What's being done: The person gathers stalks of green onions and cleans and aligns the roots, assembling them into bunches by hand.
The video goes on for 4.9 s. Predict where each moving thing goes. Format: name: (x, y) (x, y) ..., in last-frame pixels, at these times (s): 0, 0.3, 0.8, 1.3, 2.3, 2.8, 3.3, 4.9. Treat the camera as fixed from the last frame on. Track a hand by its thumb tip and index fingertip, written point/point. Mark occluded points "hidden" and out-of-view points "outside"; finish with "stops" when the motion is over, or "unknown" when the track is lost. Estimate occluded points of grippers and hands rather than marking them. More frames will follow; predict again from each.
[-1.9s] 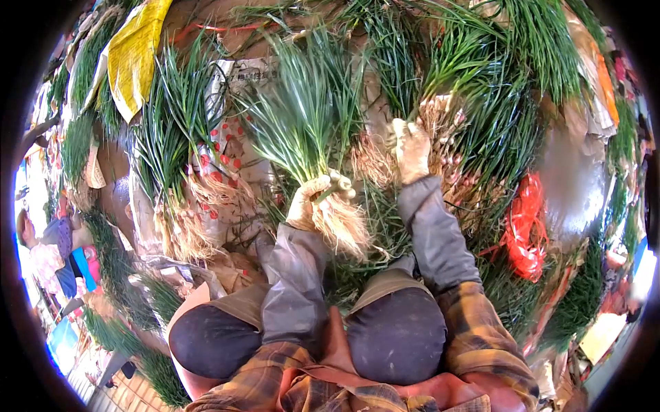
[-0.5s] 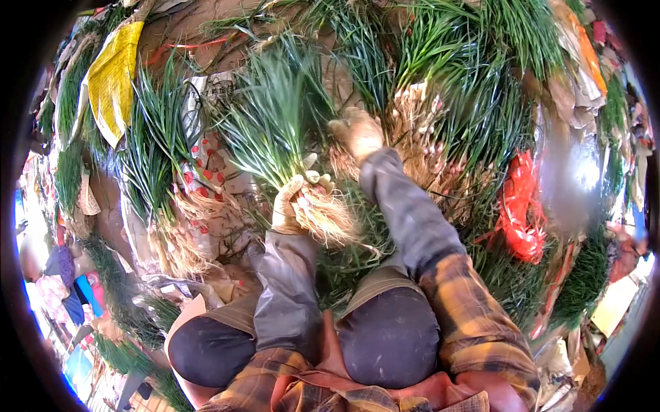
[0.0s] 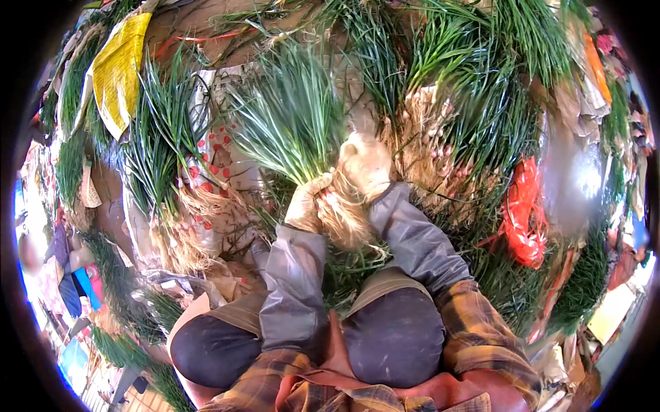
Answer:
bunch of green onions: (302, 149) (296, 148) (301, 150) (295, 153) (299, 158) (289, 154) (292, 158) (282, 144)
left hand: (323, 176)/(330, 173) (315, 177)/(328, 169) (317, 178)/(327, 172) (295, 181)/(313, 177) (311, 186)/(321, 172) (300, 180)/(311, 169) (309, 183)/(319, 182) (298, 178)/(309, 169)
right hand: (349, 146)/(350, 152) (381, 144)/(375, 147) (377, 158)/(378, 148) (369, 124)/(358, 122) (335, 160)/(339, 154) (352, 154)/(361, 142) (337, 161)/(333, 158) (332, 143)/(332, 143)

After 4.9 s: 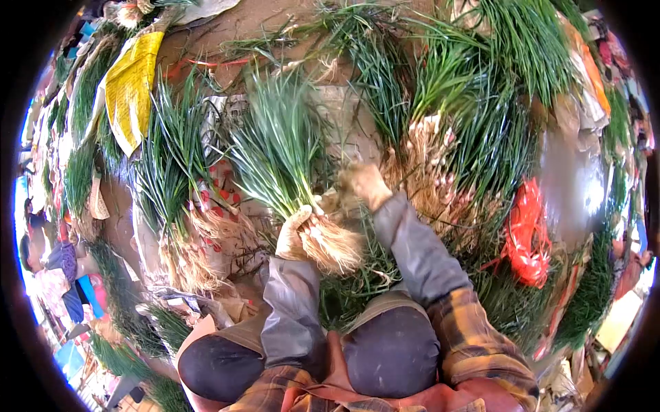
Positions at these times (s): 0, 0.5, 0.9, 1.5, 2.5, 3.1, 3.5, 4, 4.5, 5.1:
bunch of green onions: (292, 175) (308, 185) (349, 193) (452, 345) hidden hidden hidden (168, 406) (211, 367) (182, 352)
left hand: (307, 208)/(317, 199) (315, 212)/(328, 202) (350, 221)/(367, 209) (393, 409)/(463, 377) unknown
right hand: (339, 173)/(339, 173) (367, 164)/(365, 163) (372, 208)/(367, 186) (427, 309)/(421, 300) (606, 272)/(599, 273) unknown

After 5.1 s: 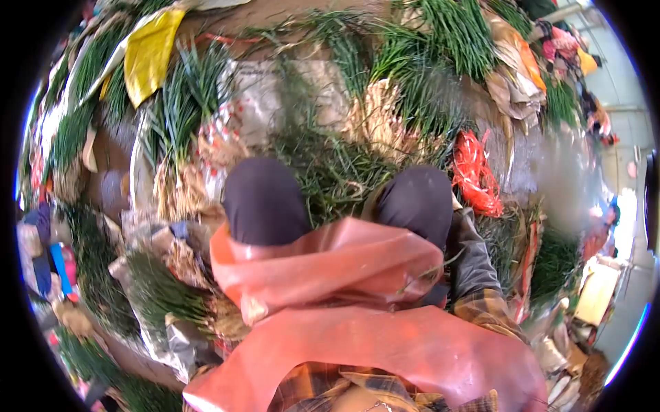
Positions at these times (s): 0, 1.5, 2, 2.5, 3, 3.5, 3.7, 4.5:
pile of loose green onions: (412, 103) (392, 83) (381, 86) stops
bunch of green onions: hidden hidden hidden hidden hidden (351, 97) (355, 99) (320, 101)
left hand: (161, 282)/(157, 282) (391, 118)/(378, 113) (359, 119)/(351, 118) (348, 130)/(347, 126) (316, 133)/(308, 129) (364, 115)/(365, 111) (354, 115)/(364, 121) (331, 104)/(340, 102)
right hand: (424, 188)/(420, 188) (407, 113)/(420, 106) (412, 122)/(419, 116) (396, 95)/(393, 100) (372, 117)/(373, 116) (364, 130)/(366, 130) (368, 105)/(356, 110) (352, 126)/(363, 124)

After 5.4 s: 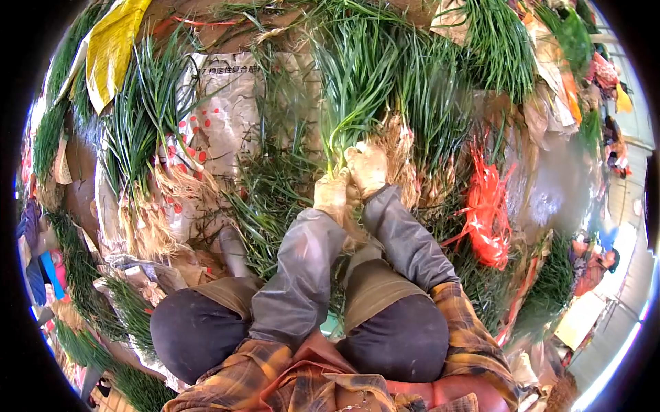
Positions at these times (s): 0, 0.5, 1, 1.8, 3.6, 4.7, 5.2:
bunch of green onions: (336, 154) (332, 147) (290, 142) (280, 143) (328, 151) (287, 142) (326, 159)
left hand: (345, 171)/(351, 180) (333, 180)/(326, 166) (306, 154)/(313, 149) (296, 157)/(308, 144) (340, 185)/(342, 181) (314, 149)/(320, 142) (334, 173)/(354, 181)
right hand: (354, 148)/(355, 151) (349, 128)/(349, 133) (401, 128)/(398, 125) (352, 159)/(363, 157) (346, 157)/(341, 158) (408, 138)/(415, 144) (345, 157)/(330, 154)

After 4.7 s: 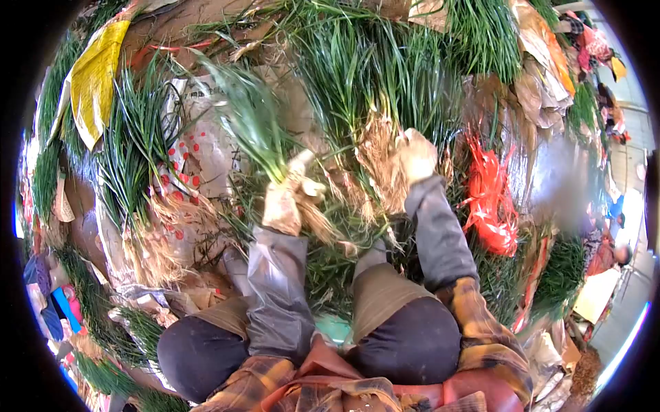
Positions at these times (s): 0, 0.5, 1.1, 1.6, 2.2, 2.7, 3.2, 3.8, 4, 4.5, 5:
bunch of green onions: (272, 160) (313, 171) (283, 153) (309, 160) (293, 157) (308, 157) (309, 160) (299, 156) (286, 160) (308, 162) (269, 153)
left hand: (299, 164)/(306, 155) (323, 186)/(345, 190) (306, 173)/(314, 162) (328, 175)/(334, 176) (305, 179)/(317, 168) (334, 171)/(341, 159) (338, 177)/(341, 169) (323, 175)/(331, 170) (318, 175)/(323, 171) (345, 190)/(345, 184) (290, 171)/(287, 152)
right hand: (398, 136)/(406, 141) (332, 167)/(318, 165) (360, 149)/(366, 150) (356, 177)/(352, 164) (360, 176)/(359, 176) (399, 142)/(398, 142) (372, 176)/(368, 170) (369, 195)/(375, 194) (374, 159)/(382, 160) (371, 155)/(372, 158) (383, 147)/(371, 153)

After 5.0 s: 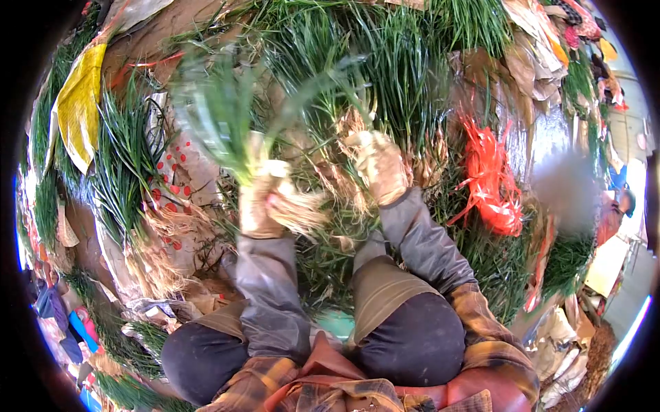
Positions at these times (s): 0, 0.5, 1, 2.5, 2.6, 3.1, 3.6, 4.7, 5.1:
bunch of green onions: (245, 157) (263, 163) (277, 163) (293, 162) (292, 162) (284, 162) (294, 162) (284, 156) (274, 157)
left hand: (267, 172)/(265, 153) (292, 173)/(299, 155) (305, 178)/(314, 156) (323, 188)/(327, 179) (330, 190)/(332, 181) (298, 186)/(307, 174) (320, 185)/(324, 178) (311, 182)/(314, 173) (291, 179)/(306, 163)
right hand: (365, 135)/(353, 143) (365, 122)/(376, 122) (365, 119)/(372, 122) (358, 127)/(351, 125) (336, 132)/(333, 128) (391, 111)/(382, 118) (355, 140)/(364, 136) (333, 138)/(337, 140) (384, 137)/(393, 139)

